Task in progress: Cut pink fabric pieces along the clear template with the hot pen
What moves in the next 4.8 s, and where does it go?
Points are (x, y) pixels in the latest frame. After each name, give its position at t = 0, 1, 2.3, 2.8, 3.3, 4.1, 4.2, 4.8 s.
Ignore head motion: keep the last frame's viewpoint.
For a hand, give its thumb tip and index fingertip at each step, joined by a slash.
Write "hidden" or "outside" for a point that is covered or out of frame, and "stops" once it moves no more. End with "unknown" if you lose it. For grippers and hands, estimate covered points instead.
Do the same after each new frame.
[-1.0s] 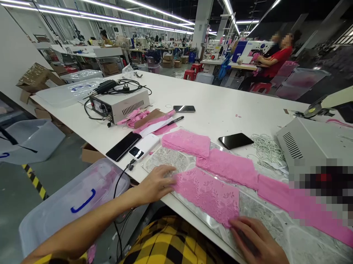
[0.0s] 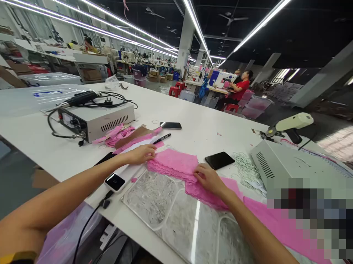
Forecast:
pink lace piece: (212, 192) (215, 188) (204, 230) (201, 230) (192, 225) (196, 221) stops
left hand: (156, 155)/(153, 158) (194, 182)/(193, 188) (179, 194)/(179, 199) (188, 198)/(186, 201) (178, 195)/(178, 198) (192, 184)/(189, 188) (193, 184)/(191, 188) (198, 188)/(197, 191)
right hand: (197, 170)/(195, 172) (220, 199)/(217, 191) (214, 201)/(211, 202) (207, 222)/(203, 223) (208, 207)/(205, 206) (203, 193)/(201, 192) (198, 192)/(197, 188) (220, 176)/(217, 177)

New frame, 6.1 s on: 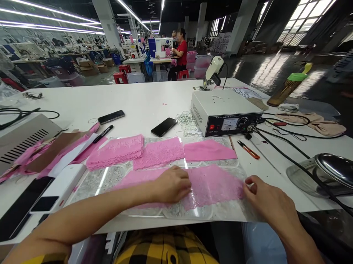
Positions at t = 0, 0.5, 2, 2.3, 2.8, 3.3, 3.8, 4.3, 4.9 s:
pink mesh fabric piece: (208, 150) (208, 150) (210, 183) (210, 183) (211, 182) (211, 181) (211, 181) (211, 181) (198, 179)
left hand: (189, 187)/(186, 188) (194, 158)/(192, 154) (190, 198)/(186, 203) (191, 199)/(187, 202) (191, 198)/(188, 202) (191, 198)/(189, 201) (200, 209)/(193, 200) (196, 195)/(196, 198) (190, 197)/(187, 202)
right hand: (242, 183)/(245, 186) (219, 157)/(219, 160) (232, 197)/(224, 194) (223, 199)/(215, 197) (202, 198)/(200, 203) (202, 198)/(200, 204) (202, 197)/(200, 204) (202, 197)/(200, 198) (221, 177)/(217, 173)

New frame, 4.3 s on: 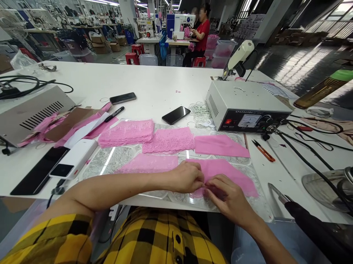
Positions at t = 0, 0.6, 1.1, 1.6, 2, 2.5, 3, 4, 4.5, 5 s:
pink mesh fabric piece: (220, 174) (207, 171) (153, 165) (162, 176) (157, 175) (154, 176) (150, 163) stops
pink mesh fabric piece: hidden (215, 182) (215, 182) (215, 182) (215, 182) (201, 176) (206, 176) (217, 176) (219, 176) (226, 176)
left hand: (202, 185)/(201, 187) (196, 185)/(193, 190) (156, 153)/(154, 163) (146, 167)/(147, 170) (134, 167)/(138, 170) (146, 172)/(156, 169) (184, 190)/(191, 191) (196, 187)/(202, 187) (197, 187)/(202, 183) (207, 190)/(213, 185)
right hand: (208, 188)/(206, 188) (231, 172)/(226, 168) (151, 173)/(141, 174) (185, 166)/(186, 168) (176, 161)/(178, 163) (206, 161)/(209, 162) (225, 165)/(224, 166) (239, 174)/(239, 175) (245, 176)/(245, 171) (254, 182)/(250, 178)

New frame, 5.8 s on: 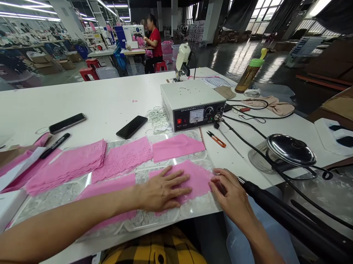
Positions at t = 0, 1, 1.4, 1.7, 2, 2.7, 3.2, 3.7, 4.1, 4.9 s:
pink mesh fabric piece: (183, 180) (181, 185) (181, 186) (173, 188) (174, 188) (165, 188) (142, 125) (144, 131) stops
left hand: (181, 207)/(192, 190) (155, 216)/(163, 209) (156, 207)/(159, 210) (149, 208)/(157, 201) (156, 198)/(161, 192) (163, 172)/(167, 172) (144, 116)/(144, 115) (138, 135)/(139, 131) (146, 163)/(149, 164) (156, 158)/(156, 162)
right hand: (213, 181)/(212, 182) (215, 185)/(214, 177) (212, 190)/(211, 183) (209, 190)/(207, 184) (204, 186)/(204, 184) (169, 176)/(173, 172) (180, 175)/(184, 171) (179, 169)/(184, 168) (174, 159)/(177, 158) (174, 156)/(177, 156)

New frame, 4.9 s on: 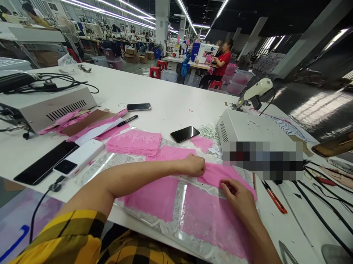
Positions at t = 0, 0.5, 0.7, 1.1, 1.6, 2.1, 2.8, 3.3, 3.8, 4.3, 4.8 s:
pink mesh fabric piece: (223, 176) (224, 176) (224, 175) (223, 174) (223, 174) (223, 174) (206, 146) (204, 143) stops
pink mesh fabric piece: hidden hidden hidden hidden hidden hidden (224, 175) (231, 177) (224, 171) (222, 209) (216, 206)
left hand: (201, 173)/(200, 176) (207, 177)/(206, 170) unknown
right hand: (222, 183)/(220, 182) (222, 182)/(219, 181) (222, 182)/(219, 181) (218, 180)/(216, 179) (210, 176)/(208, 175) (210, 176)/(209, 178) (218, 177)/(218, 180) (225, 176)/(223, 178) (245, 188)/(240, 184) (246, 239)/(241, 230) (249, 238)/(244, 228)

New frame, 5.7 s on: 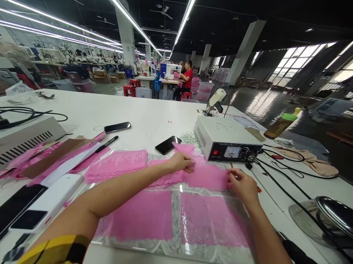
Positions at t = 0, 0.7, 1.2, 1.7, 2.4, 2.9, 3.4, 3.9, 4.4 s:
pink mesh fabric piece: (208, 175) (196, 168) (208, 176) (211, 211) (213, 216) (217, 215) (215, 217) (214, 217) (217, 219)
left hand: (195, 163)/(195, 167) (192, 174)/(194, 171) (189, 182)/(194, 187) (186, 223)/(190, 226) (184, 230)/(191, 227) (223, 236)/(235, 226) (220, 237)/(234, 231) (220, 237)/(231, 230) (225, 240)/(236, 234)

